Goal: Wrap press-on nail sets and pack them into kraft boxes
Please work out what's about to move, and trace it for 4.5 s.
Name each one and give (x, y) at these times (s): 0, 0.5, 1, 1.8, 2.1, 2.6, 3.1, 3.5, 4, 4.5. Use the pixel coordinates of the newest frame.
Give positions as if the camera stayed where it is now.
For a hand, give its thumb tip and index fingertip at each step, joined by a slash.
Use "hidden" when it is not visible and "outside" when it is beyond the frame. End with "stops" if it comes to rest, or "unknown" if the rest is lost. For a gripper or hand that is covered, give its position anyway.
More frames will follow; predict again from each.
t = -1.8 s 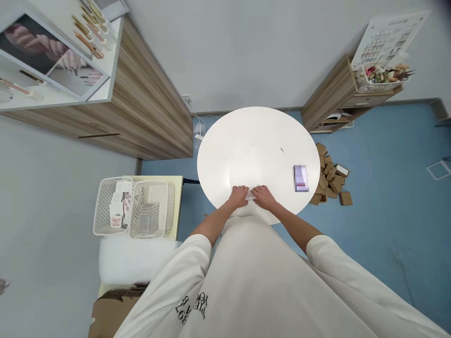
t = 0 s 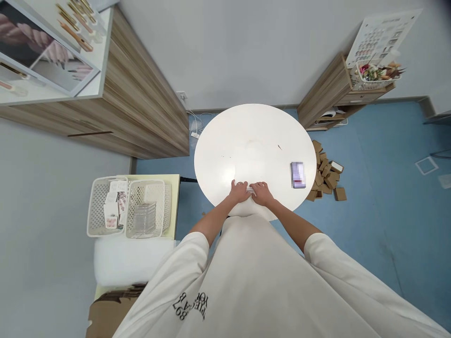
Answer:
bubble wrap bundle with nail set: (249, 190) (251, 186) (251, 190) (254, 183) (253, 183) (250, 183) (247, 178) (243, 183) stops
left hand: (249, 193)/(248, 188) (244, 193)/(251, 180) (245, 199)/(249, 185) (247, 188)/(248, 177) (246, 188)/(246, 176) (244, 194)/(249, 184) (243, 196)/(249, 184) (239, 195)/(245, 185) (233, 190)/(227, 187) (238, 188)/(235, 189)
right hand: (254, 194)/(250, 188) (255, 189)/(254, 180) (255, 197)/(253, 186) (260, 185)/(264, 176) (260, 185)/(264, 180) (256, 184)/(262, 180) (256, 184)/(258, 179) (251, 187)/(249, 181) stops

